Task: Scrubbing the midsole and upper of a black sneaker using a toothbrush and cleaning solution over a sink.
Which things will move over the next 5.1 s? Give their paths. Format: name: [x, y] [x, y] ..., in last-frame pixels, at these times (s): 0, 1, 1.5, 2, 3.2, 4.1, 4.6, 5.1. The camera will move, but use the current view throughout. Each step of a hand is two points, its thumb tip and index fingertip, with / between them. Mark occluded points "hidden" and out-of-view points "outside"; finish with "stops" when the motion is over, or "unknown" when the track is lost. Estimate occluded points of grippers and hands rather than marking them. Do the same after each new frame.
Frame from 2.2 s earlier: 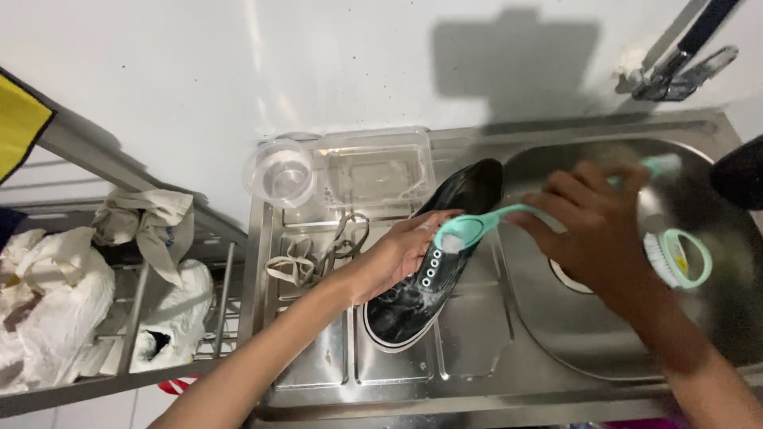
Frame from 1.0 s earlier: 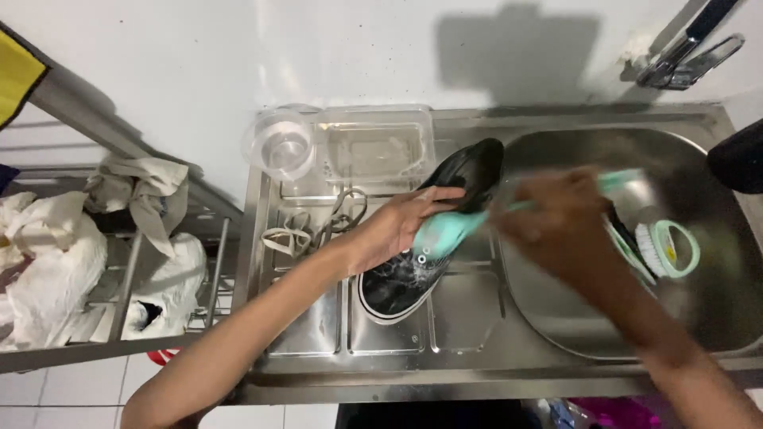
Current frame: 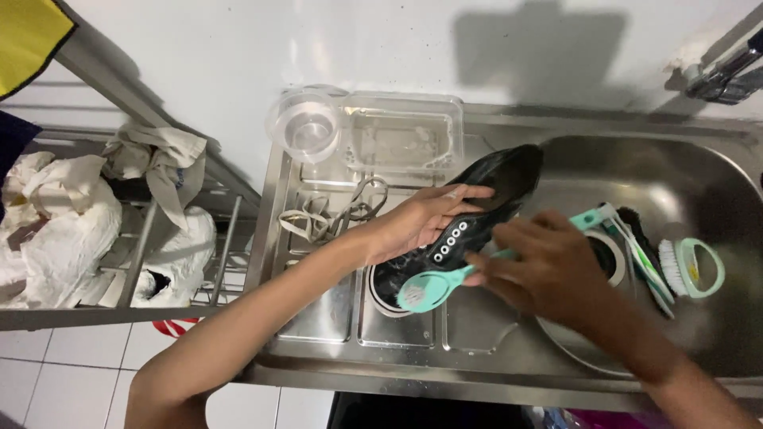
long-handled mint green brush: [507, 254] [528, 252] [534, 253] [516, 262] [570, 213] [534, 223] [571, 207] [521, 232]
left hand: [464, 186]/[492, 192] [464, 196]/[494, 199] [469, 202]/[495, 199] [464, 186]/[492, 191] stops
right hand: [476, 276]/[484, 272] [483, 267]/[486, 262] [487, 275]/[484, 257] [476, 281]/[468, 270] [518, 232]/[530, 220] [515, 244]/[495, 236] [550, 214]/[516, 214] [500, 241]/[492, 251]

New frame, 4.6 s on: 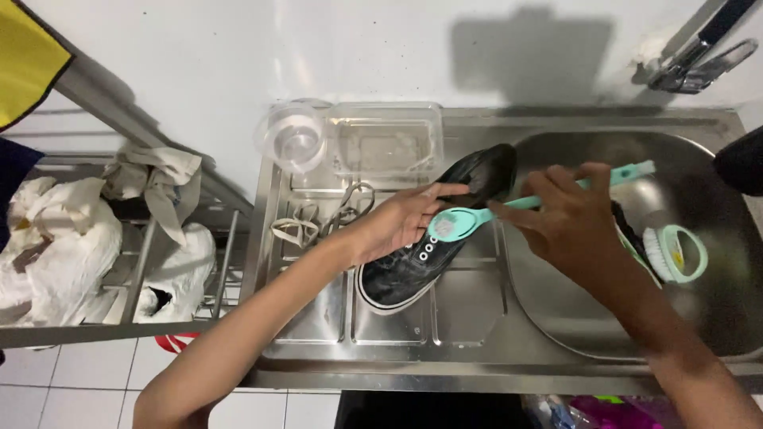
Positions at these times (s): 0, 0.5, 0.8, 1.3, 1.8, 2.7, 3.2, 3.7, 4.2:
long-handled mint green brush: [541, 198] [495, 224] [522, 204] [546, 187] [502, 215] [568, 184] [503, 225] [518, 210] [512, 213]
right hand: [524, 207]/[490, 207] [477, 234]/[470, 244] [500, 208]/[504, 223] [534, 194]/[498, 194] [491, 222]/[472, 231] [552, 190]/[518, 191] [489, 233]/[477, 243] [486, 225]/[489, 230] [478, 235]/[480, 230]

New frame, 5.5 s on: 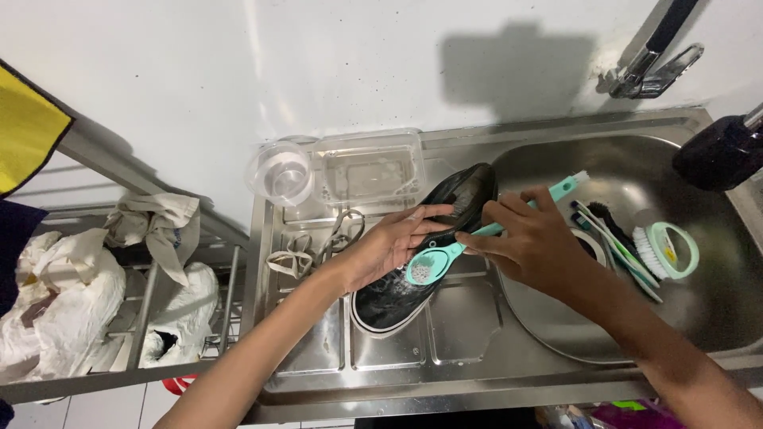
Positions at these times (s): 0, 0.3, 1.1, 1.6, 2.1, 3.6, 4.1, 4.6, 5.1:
long-handled mint green brush: [497, 226] [502, 220] [550, 196] [549, 192] [532, 200] [520, 207] [556, 192] [478, 252] [478, 275]
left hand: [421, 209]/[453, 207] [420, 208]/[451, 207] [421, 212]/[450, 208] [420, 210]/[449, 209] [420, 208]/[451, 207] [421, 211]/[452, 207] [418, 199]/[437, 179] [408, 333]/[380, 230] [403, 331]/[357, 250]
right hand: [471, 247]/[466, 241] [481, 241]/[467, 236] [496, 215]/[515, 218] [494, 214]/[513, 210] [485, 219]/[500, 220] [471, 230]/[485, 227] [496, 218]/[508, 204] [443, 263]/[437, 253] [430, 286]/[444, 280]

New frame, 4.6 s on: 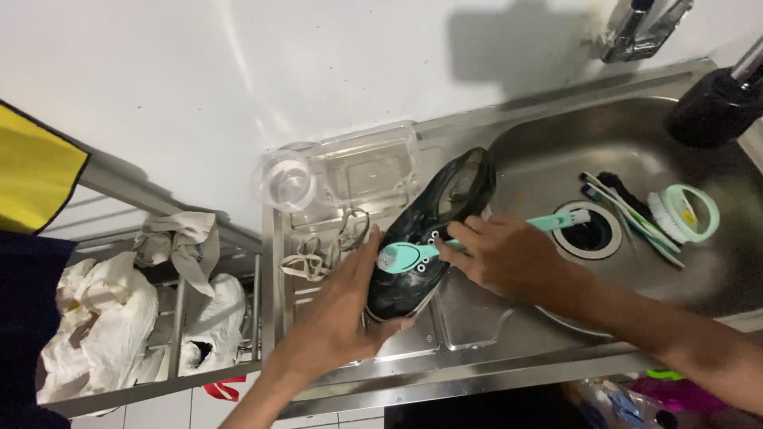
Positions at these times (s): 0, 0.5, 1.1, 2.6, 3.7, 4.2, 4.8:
long-handled mint green brush: [483, 238] [484, 261] [488, 295] [517, 209] [522, 223] stops
left hand: [417, 324]/[381, 227] [413, 322]/[362, 249] [414, 327]/[334, 255] [428, 335]/[417, 282] [427, 325]/[401, 274] [427, 324]/[422, 287] [425, 325]/[409, 270]
right hand: [448, 252]/[442, 243] [438, 277]/[451, 269] [475, 316]/[438, 293] [460, 228]/[504, 228] [473, 238]/[498, 233] [472, 236]/[502, 238] [472, 241]/[503, 240]

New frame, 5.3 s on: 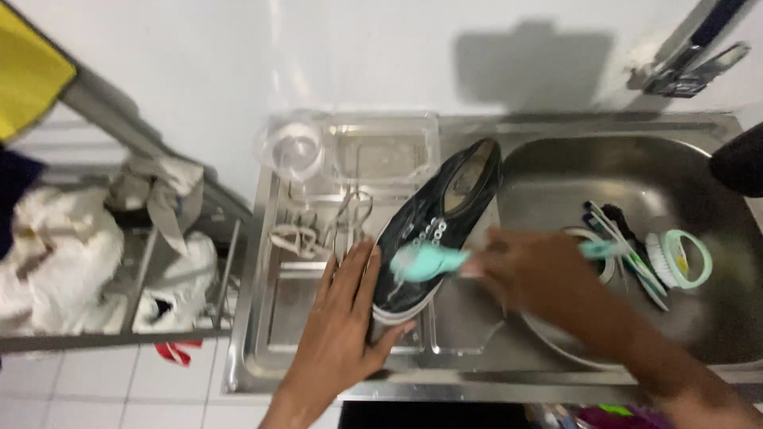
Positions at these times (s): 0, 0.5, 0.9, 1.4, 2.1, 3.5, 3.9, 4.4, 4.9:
long-handled mint green brush: [513, 256] [538, 236] [508, 243] [518, 248] [521, 245] [542, 245] [526, 253] [538, 299] [537, 284]
left hand: [414, 324]/[379, 249] [407, 330]/[405, 283] [403, 330]/[409, 295] [393, 325]/[413, 298] [400, 327]/[414, 298] [405, 335]/[415, 301] [405, 334]/[415, 300] [405, 329]/[375, 279] [400, 331]/[381, 295]
right hand: [472, 272]/[466, 269] [490, 235]/[503, 229] [469, 250]/[469, 228] [479, 255]/[476, 238] [477, 255]/[481, 241] [487, 240]/[495, 237] [474, 259]/[487, 252] [494, 318]/[474, 273] [489, 296]/[476, 263]

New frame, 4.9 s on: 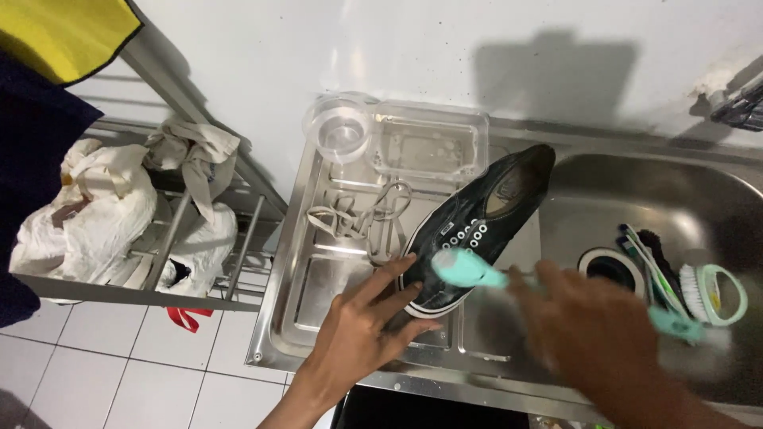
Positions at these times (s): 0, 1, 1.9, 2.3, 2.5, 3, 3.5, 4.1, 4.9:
long-handled mint green brush: [576, 299] [561, 221] [554, 215] [576, 206] [569, 214] [576, 222] [544, 238] [545, 238] [579, 183]
left hand: [436, 325]/[419, 288] [442, 321]/[433, 273] [446, 322]/[441, 271] [446, 323]/[439, 270] [445, 324]/[438, 271] [448, 327]/[440, 273] [452, 333]/[442, 270] [442, 321]/[442, 273] [436, 320]/[439, 274]
right hand: [523, 305]/[513, 270] [505, 256]/[517, 235] [517, 238]/[510, 242] [524, 231]/[525, 225] [535, 230]/[515, 218] [535, 240]/[520, 227] [502, 262]/[499, 260] [488, 259]/[489, 247] [522, 195]/[547, 196]

